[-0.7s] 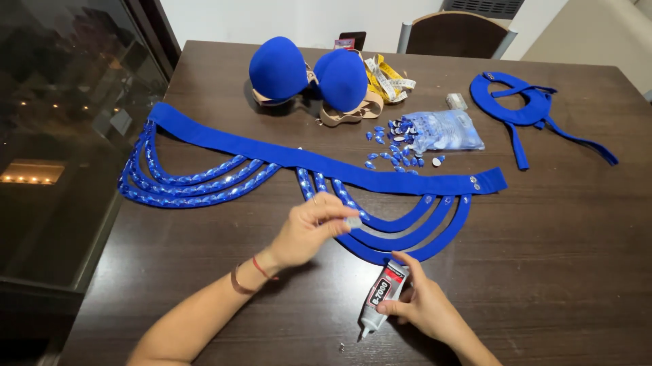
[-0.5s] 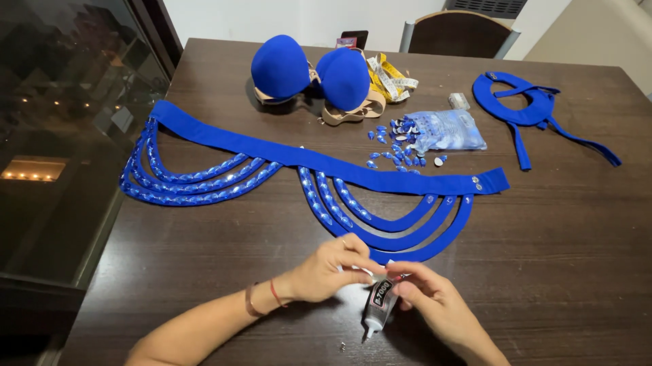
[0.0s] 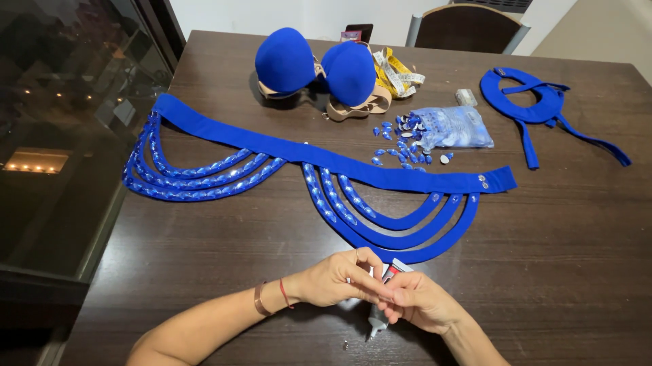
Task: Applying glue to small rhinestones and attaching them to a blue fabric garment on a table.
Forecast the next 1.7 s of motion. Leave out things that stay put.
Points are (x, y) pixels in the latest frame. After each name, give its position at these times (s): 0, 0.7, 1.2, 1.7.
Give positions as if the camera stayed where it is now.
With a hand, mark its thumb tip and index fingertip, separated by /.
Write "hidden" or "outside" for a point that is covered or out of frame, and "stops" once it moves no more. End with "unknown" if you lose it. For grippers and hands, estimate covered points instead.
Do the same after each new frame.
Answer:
small blue rhinestone: (387, 244) (381, 220) stops
left hand: (375, 302)/(389, 292) (358, 240)/(359, 221) stops
right hand: (394, 297)/(383, 300) (385, 225)/(383, 219) (382, 225)/(381, 220) (394, 223)/(394, 210)

